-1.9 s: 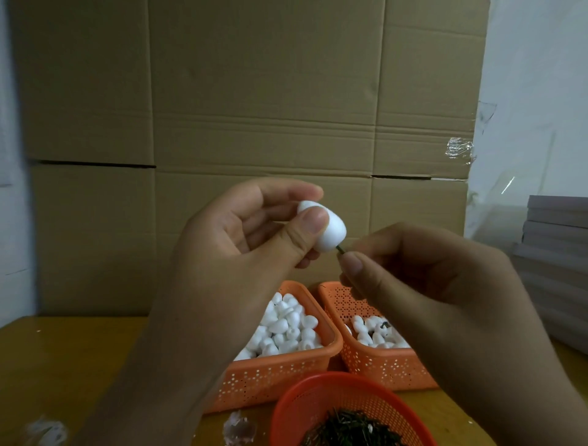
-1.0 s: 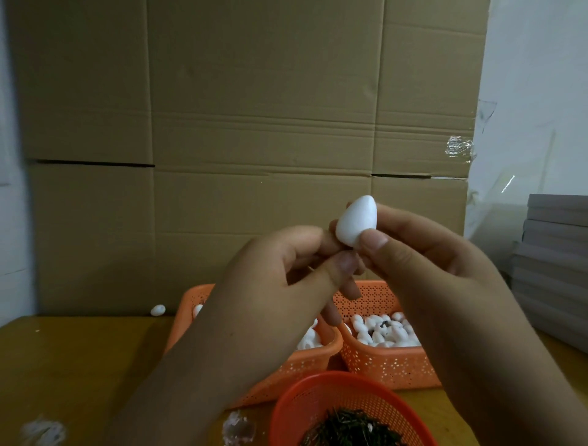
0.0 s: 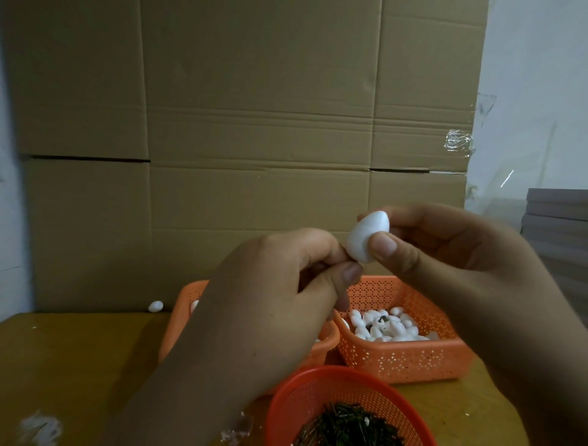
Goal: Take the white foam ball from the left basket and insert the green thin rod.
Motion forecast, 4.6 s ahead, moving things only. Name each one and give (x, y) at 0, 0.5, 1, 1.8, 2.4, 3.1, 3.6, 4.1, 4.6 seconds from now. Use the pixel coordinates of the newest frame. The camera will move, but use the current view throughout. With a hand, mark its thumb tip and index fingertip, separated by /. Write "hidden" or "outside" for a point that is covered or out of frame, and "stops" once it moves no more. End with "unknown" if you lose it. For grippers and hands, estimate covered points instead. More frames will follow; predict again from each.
white foam ball: (367, 236) (389, 289) hidden hidden hidden hidden hidden hidden hidden
white foam ball: hidden hidden hidden hidden (313, 242) (330, 234) (331, 220) (329, 235) (323, 230)
left hand: (365, 262)/(359, 281) (259, 261)/(270, 270) (248, 282)/(254, 291) (243, 248)/(252, 257) (264, 208)/(283, 207) (326, 229)/(332, 195) (337, 235)/(336, 189) (336, 262)/(347, 211) (350, 252)/(355, 204)
right hand: (373, 251)/(363, 212) (378, 294)/(380, 286) (355, 319)/(342, 301) (295, 334)/(302, 319) (330, 248)/(315, 226) (346, 230)/(305, 219) (348, 230)/(315, 243) (343, 225)/(302, 225) (323, 249)/(295, 237)

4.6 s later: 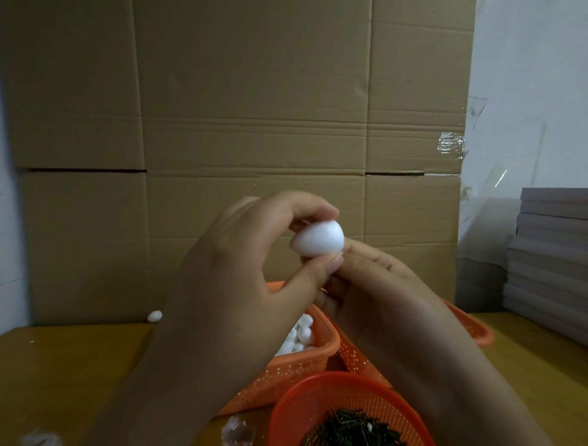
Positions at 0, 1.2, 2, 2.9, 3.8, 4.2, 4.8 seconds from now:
white foam ball: (319, 239) (314, 254) (315, 244) (316, 244) (316, 246) (322, 247) hidden
left hand: (346, 260)/(349, 213) (337, 264)/(321, 240) (323, 268)/(333, 228) (316, 259)/(321, 226) (329, 261)/(332, 222) (341, 268)/(343, 229) unknown
right hand: (319, 257)/(292, 246) (328, 244)/(315, 253) (333, 242)/(314, 239) (333, 263)/(318, 234) (337, 236)/(303, 247) (328, 237)/(278, 249) unknown

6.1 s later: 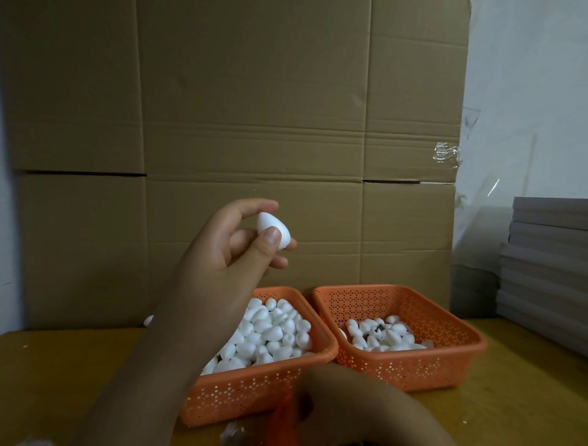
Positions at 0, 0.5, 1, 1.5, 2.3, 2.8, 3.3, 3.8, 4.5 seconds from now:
white foam ball: hidden (279, 226) (299, 237) (317, 253) (358, 345) hidden hidden hidden hidden
thin green rod: hidden (312, 270) (324, 249) hidden hidden hidden hidden hidden hidden

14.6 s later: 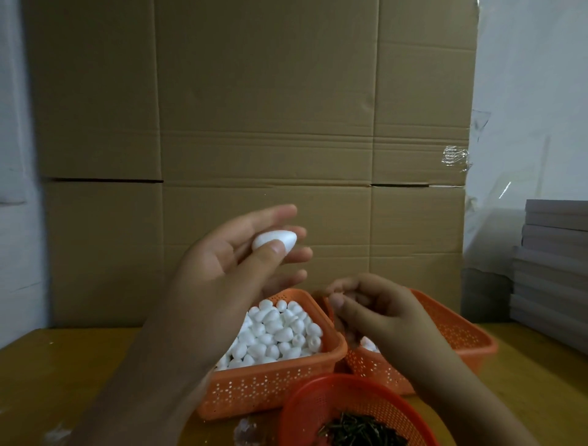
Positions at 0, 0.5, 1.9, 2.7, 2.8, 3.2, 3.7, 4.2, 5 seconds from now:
white foam ball: (275, 243) (283, 247) (321, 268) (307, 258) (309, 260) (311, 262) (312, 263) (309, 259) (346, 233)
thin green rod: hidden hidden (336, 275) (326, 266) (328, 268) (332, 272) (333, 276) (327, 277) (349, 261)
left hand: (282, 251)/(303, 220) (290, 250)/(315, 219) (320, 256)/(339, 270) (305, 249)/(318, 261) (306, 252)/(318, 263) (318, 257)/(327, 265) (323, 262)/(322, 258) (329, 255)/(320, 250) (321, 266)/(333, 251)
right hand: (330, 302)/(322, 300) (352, 285)/(345, 285) (335, 275)/(353, 270) (329, 282)/(329, 269) (329, 283)/(326, 271) (331, 285)/(329, 283) (337, 281)/(334, 287) (317, 276)/(326, 288) (349, 260)/(336, 267)

